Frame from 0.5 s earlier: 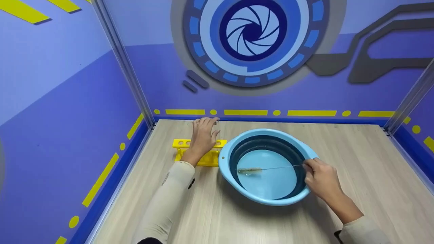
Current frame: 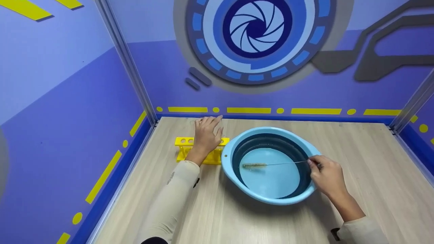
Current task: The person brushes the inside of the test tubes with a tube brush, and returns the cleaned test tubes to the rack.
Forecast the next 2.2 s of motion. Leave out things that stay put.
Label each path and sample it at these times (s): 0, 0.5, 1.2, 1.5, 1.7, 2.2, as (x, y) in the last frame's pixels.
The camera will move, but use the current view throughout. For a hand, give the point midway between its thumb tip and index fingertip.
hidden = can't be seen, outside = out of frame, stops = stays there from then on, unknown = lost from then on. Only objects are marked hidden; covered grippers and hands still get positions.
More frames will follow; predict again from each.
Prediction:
wire tube brush with tan bristles: (274, 164) (279, 163) (282, 163) (283, 163) (285, 164) (289, 164)
right hand: (310, 163) (315, 161) (318, 160) (320, 161) (323, 161) (327, 162)

